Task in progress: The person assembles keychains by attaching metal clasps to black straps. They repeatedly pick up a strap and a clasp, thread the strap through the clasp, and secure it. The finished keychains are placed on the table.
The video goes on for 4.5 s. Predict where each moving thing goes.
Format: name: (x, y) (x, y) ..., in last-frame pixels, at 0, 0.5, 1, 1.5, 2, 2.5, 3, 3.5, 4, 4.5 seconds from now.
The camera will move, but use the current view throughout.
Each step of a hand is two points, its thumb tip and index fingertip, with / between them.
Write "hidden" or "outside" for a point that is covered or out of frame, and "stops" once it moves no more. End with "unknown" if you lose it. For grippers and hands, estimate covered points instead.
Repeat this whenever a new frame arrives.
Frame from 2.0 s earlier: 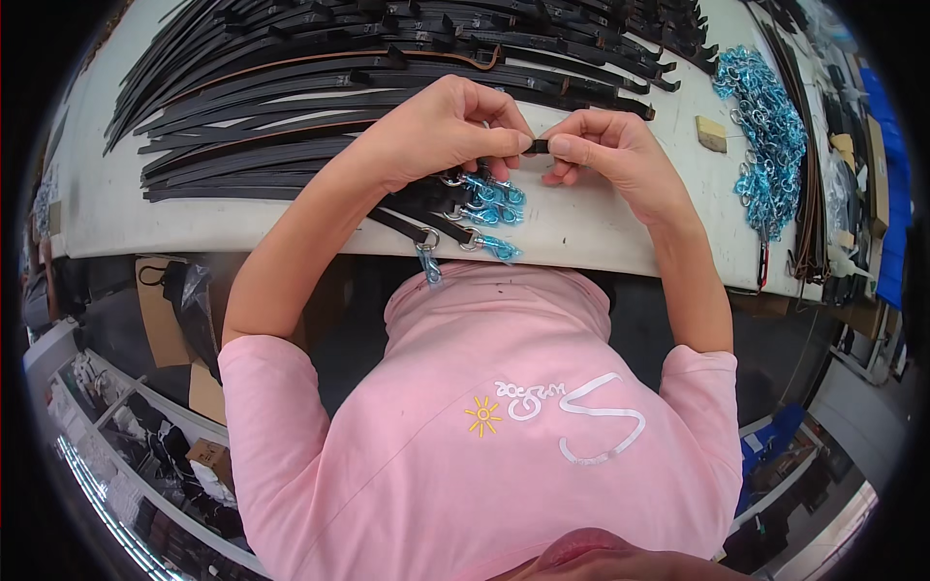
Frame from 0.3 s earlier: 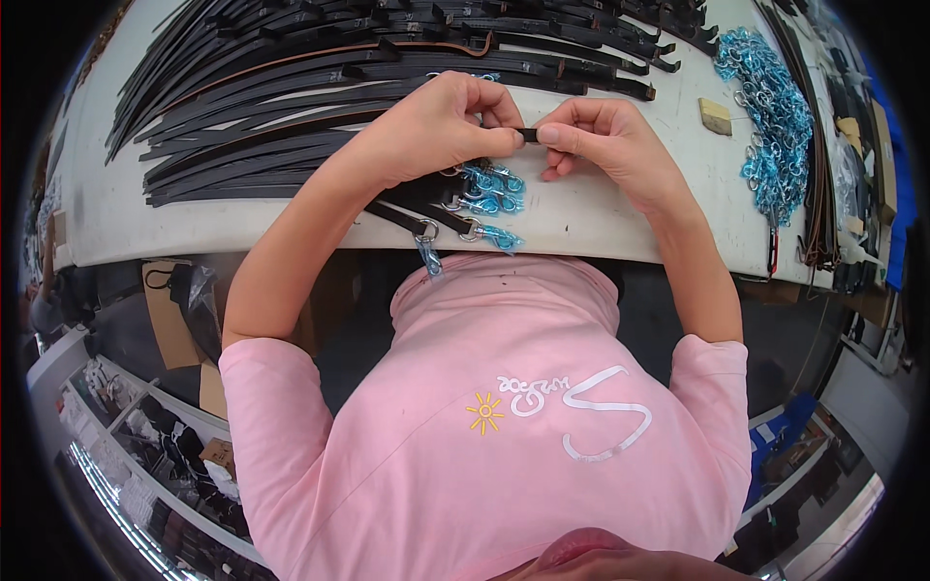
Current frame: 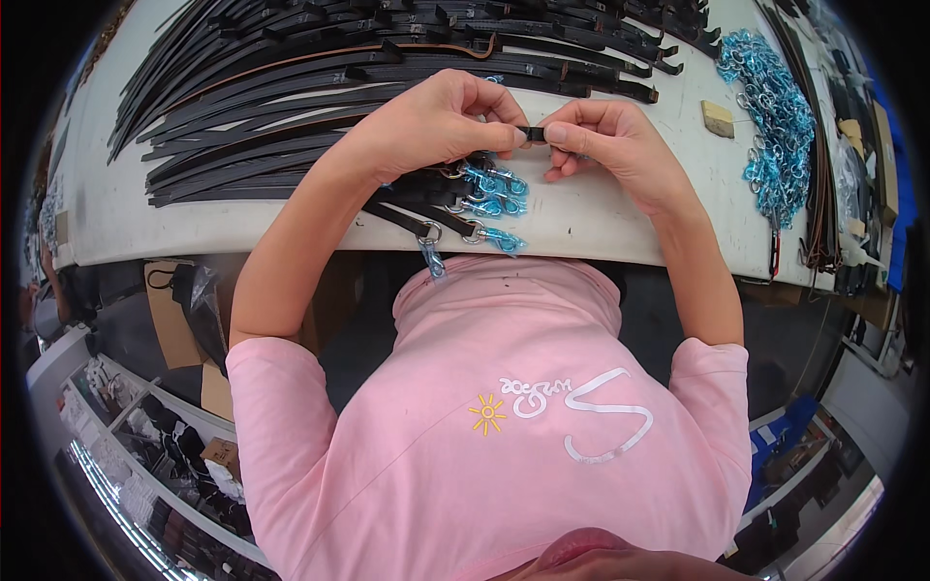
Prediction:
black strap with metal clasp: (532, 134) (531, 131) (507, 136) (508, 137) (508, 138) (506, 141) (506, 139) (517, 140) stops
left hand: (524, 143)/(521, 141) (518, 144)/(516, 137) (506, 151)/(515, 126) (512, 154)/(514, 129) (506, 153)/(510, 128) (507, 156)/(511, 132) (527, 156)/(527, 133) (517, 153)/(524, 130) (520, 160)/(523, 133) (523, 162)/(524, 137)
right hand: (550, 132)/(541, 139) (548, 128)/(539, 136) (549, 135)/(542, 144) (545, 138)/(543, 151) (542, 140)/(543, 155) (536, 144)/(540, 153) (543, 142)/(543, 152) (561, 145)/(540, 141) (549, 151)/(541, 147) (551, 155)/(544, 151)

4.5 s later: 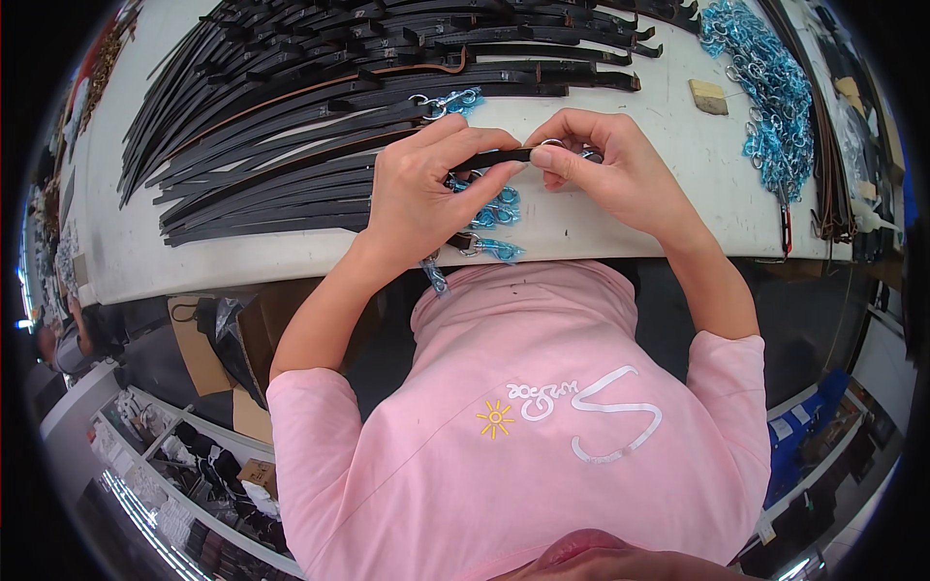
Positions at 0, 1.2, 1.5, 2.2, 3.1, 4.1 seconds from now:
black strap with metal clasp: (500, 155) (498, 157) (509, 155) (527, 152) (522, 151) (521, 147)
left hand: (511, 170)/(508, 146) (507, 170)/(506, 149) (497, 144)/(510, 158) (523, 149)/(515, 167) (508, 151)/(508, 164) (510, 157)/(499, 159)

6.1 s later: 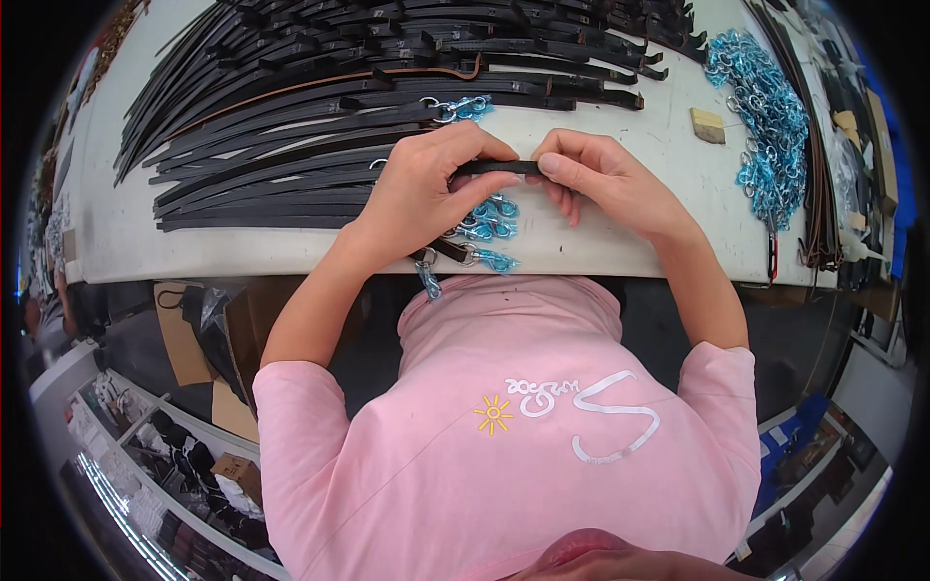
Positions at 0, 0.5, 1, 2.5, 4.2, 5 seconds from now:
black strap with metal clasp: (504, 167) (521, 168) (519, 168) (519, 170) (518, 171) (525, 174)
left hand: (505, 184)/(508, 158) (515, 175)/(512, 188) (518, 174)/(511, 186) (521, 175)/(509, 191) (516, 175)/(511, 192) (521, 181)/(521, 192)

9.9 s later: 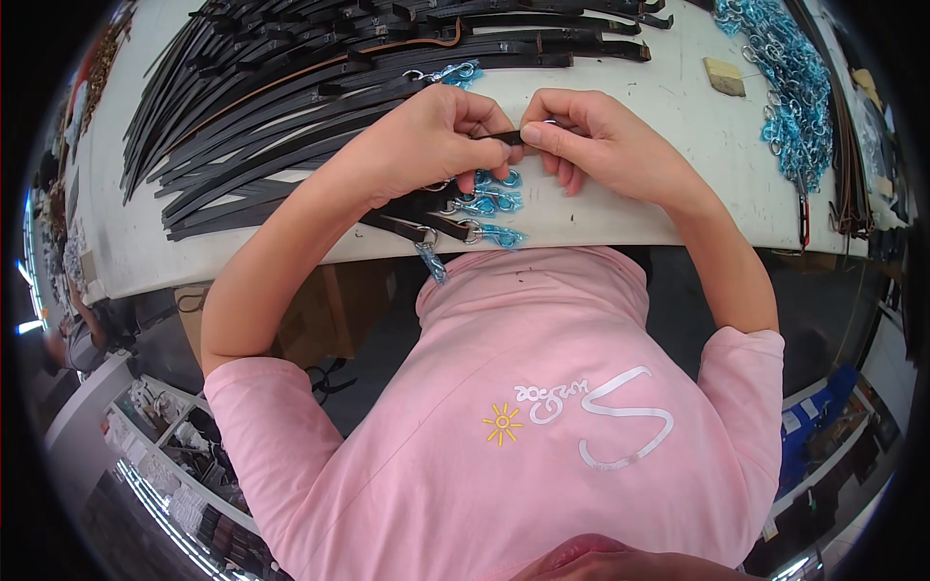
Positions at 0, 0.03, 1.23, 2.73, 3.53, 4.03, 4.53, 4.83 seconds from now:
black strap with metal clasp: (506, 138) (503, 138) (516, 136) (517, 137) (517, 126) (523, 129) (463, 140) (495, 140)
left hand: (516, 150)/(507, 159) (517, 151)/(507, 160) (512, 148)/(515, 159) (511, 156)/(507, 161) (492, 141)/(501, 124) (493, 164)/(506, 145) (496, 218)/(484, 200) (489, 157)/(491, 127)

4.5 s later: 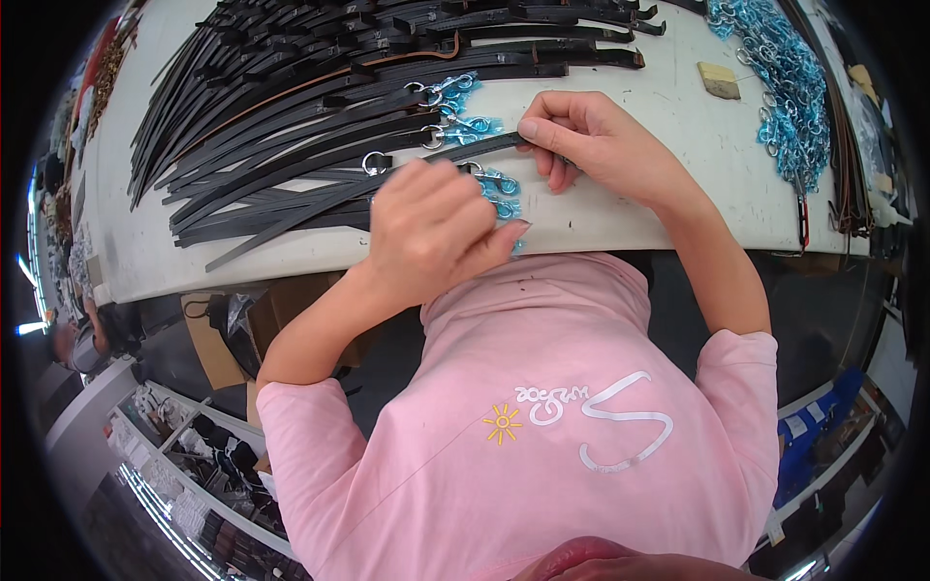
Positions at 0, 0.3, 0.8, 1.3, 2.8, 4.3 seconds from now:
black strap with metal clasp: (462, 151) (493, 150) (481, 140) (479, 140) (348, 164) hidden
left hand: (495, 226)/(483, 209) (488, 167)/(489, 138) (485, 154)/(495, 127) (497, 155)/(499, 127) (270, 163)/(257, 181) unknown
right hand: (519, 126)/(526, 151) (530, 134)/(533, 155) (524, 129)/(522, 160) (515, 131)/(528, 147) (488, 177)/(479, 149) (749, 57)/(749, 39)

